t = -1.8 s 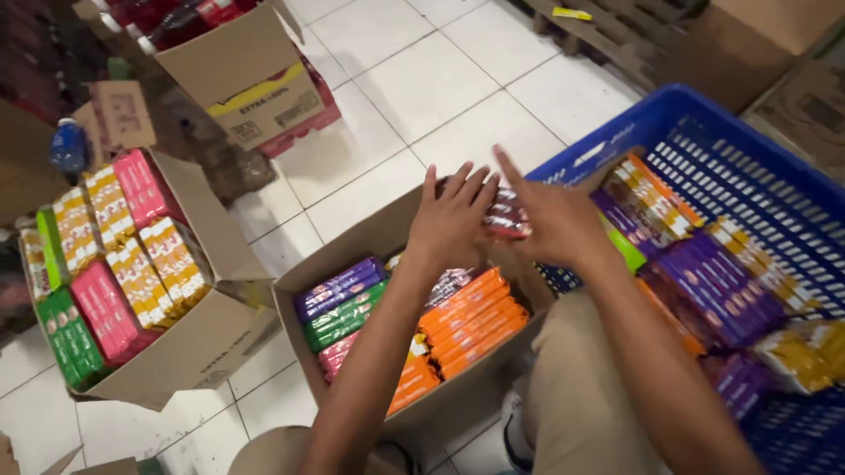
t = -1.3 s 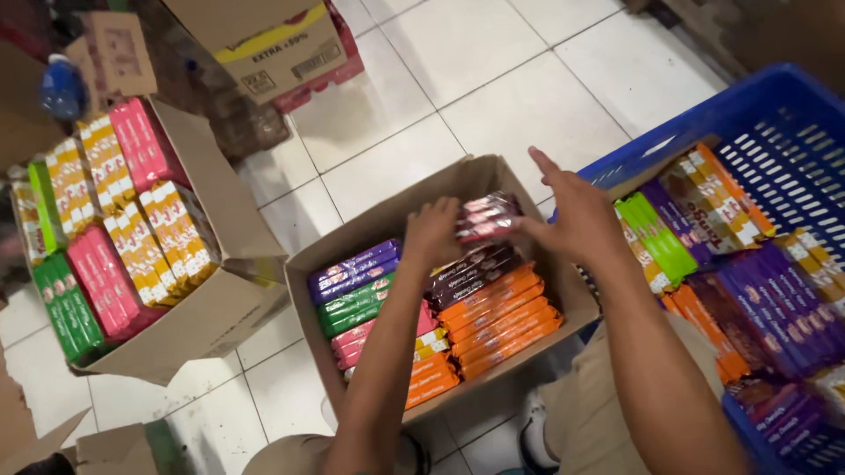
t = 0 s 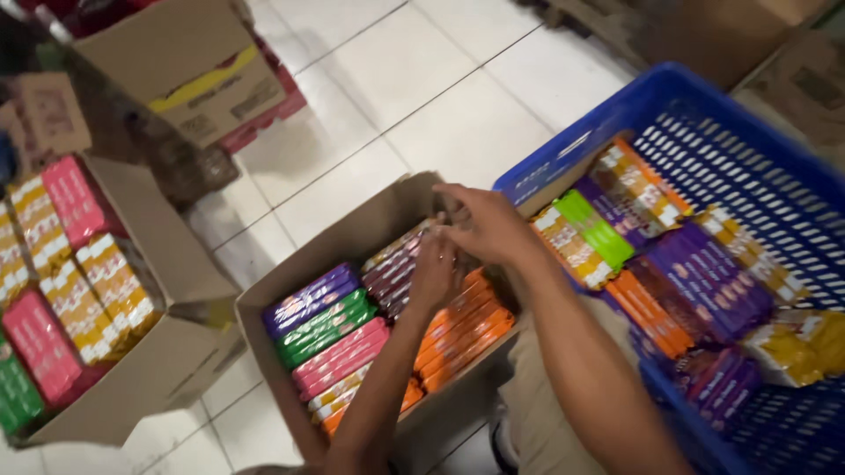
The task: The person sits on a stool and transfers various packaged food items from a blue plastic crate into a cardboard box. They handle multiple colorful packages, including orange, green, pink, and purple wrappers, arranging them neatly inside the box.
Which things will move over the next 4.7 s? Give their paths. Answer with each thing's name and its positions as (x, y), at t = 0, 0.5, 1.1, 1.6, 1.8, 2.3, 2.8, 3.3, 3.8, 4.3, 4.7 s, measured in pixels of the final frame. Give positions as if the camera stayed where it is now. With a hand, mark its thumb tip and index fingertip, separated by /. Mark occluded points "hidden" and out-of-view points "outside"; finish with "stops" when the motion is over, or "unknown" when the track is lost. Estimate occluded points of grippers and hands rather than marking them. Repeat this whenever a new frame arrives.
small bunch of purple wafer packs: (695, 285) (695, 285) (695, 291) (679, 274) (667, 237) (525, 222) (393, 213) (396, 212) (394, 232) (381, 242) (388, 237)
left hand: (464, 259)/(459, 235) (563, 271)/(561, 259) (559, 273)/(564, 258) (555, 274)/(561, 258) (558, 274)/(558, 260) (501, 271)/(509, 180) (390, 248)/(377, 199) (401, 236)/(379, 200) (398, 246)/(380, 221) (431, 230)/(426, 208) (591, 265)/(578, 245)
right hand: (445, 236)/(434, 190) (574, 184)/(576, 153) (669, 297)/(678, 265) (663, 301)/(683, 250) (662, 276)/(678, 221) (535, 242)/(504, 137) (436, 221)/(432, 144) (420, 227)/(413, 172) (429, 227)/(419, 178) (447, 218)/(444, 155) (552, 176)/(558, 140)

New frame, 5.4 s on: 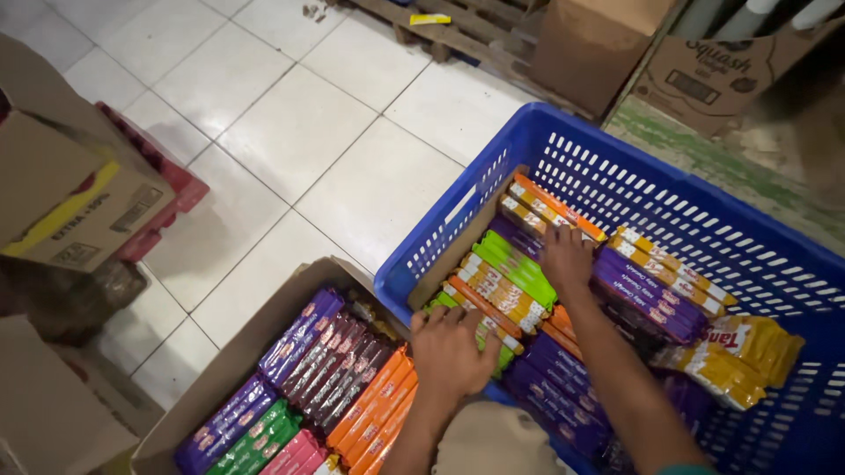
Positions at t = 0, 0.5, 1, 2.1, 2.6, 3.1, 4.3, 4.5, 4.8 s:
yellow and white wafer pack: (535, 220) (535, 221) (426, 299) (277, 311) (291, 305) (281, 313) hidden hidden hidden
left hand: (494, 331)/(482, 316) (481, 335)/(476, 323) (433, 369)/(433, 371) (259, 329)/(256, 315) (284, 324)/(276, 307) (287, 311)/(282, 291) (330, 305)/(321, 291) (335, 305)/(324, 290) (334, 309)/(310, 289)
right hand: (540, 250)/(549, 222) (543, 245)/(551, 222) (453, 342)/(454, 272) (296, 371)/(290, 324) (285, 389)/(279, 344) (291, 390)/(280, 346) (271, 407)/(268, 364) (273, 410)/(264, 366) (268, 411)/(257, 369)

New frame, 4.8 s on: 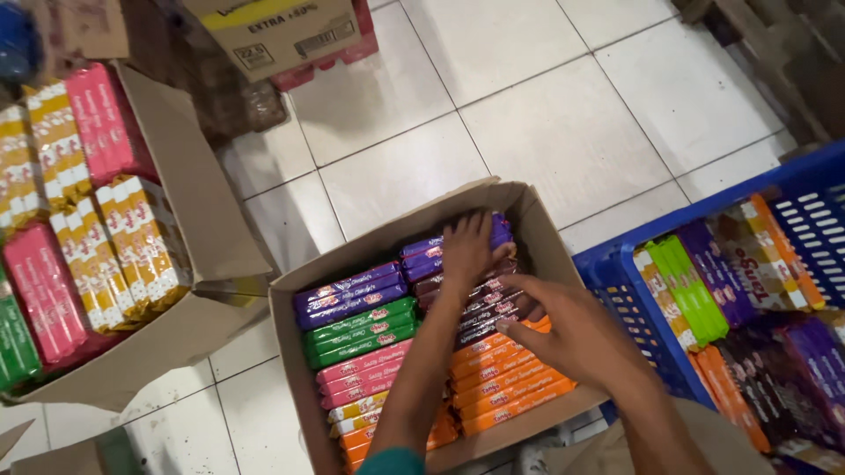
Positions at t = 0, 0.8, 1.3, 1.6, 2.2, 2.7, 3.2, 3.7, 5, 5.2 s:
yellow and white wafer pack: (762, 255) (762, 255) (744, 250) (777, 251) (627, 275) (457, 220) (450, 220) stops
left hand: (511, 245)/(490, 212) (698, 336)/(687, 296) (731, 342)/(709, 309) (714, 341)/(710, 315) (633, 302)/(657, 264) (461, 228)/(465, 210) (455, 229)/(456, 212) (501, 249)/(471, 216) (726, 344)/(716, 326) (701, 351)/(671, 318)
right hand: (510, 335)/(499, 283) (764, 284)/(770, 266) (739, 273)/(768, 261) (769, 275)/(798, 260) (686, 303)/(707, 279) (516, 294)/(528, 263) (519, 289)/(529, 256) (514, 288)/(521, 253) (788, 295)/(790, 279) (769, 351)/(805, 330)

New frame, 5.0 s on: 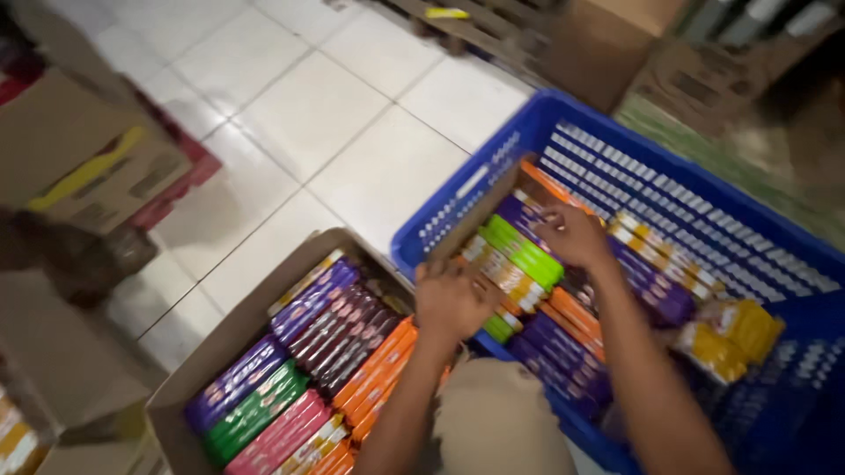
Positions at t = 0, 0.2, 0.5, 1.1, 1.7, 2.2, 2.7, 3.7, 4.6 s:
orange wafer pack: (557, 191) (557, 191) (560, 192) (557, 174) (334, 281) (380, 304) (407, 314) (386, 322) hidden
left hand: (486, 284)/(481, 273) (492, 296)/(472, 280) (494, 286)/(473, 278) (487, 289)/(469, 279) (369, 300)/(388, 263) (395, 312)/(394, 304) (432, 340)/(431, 314) (470, 331)/(456, 331) (496, 328)/(483, 314)
right hand: (533, 228)/(539, 215) (580, 271)/(597, 243) (565, 227)/(578, 207) (560, 198)/(570, 189) (381, 308)/(388, 279) (378, 287)/(386, 262) (369, 296)/(372, 267) (408, 292)/(399, 253) (609, 374)/(641, 342)

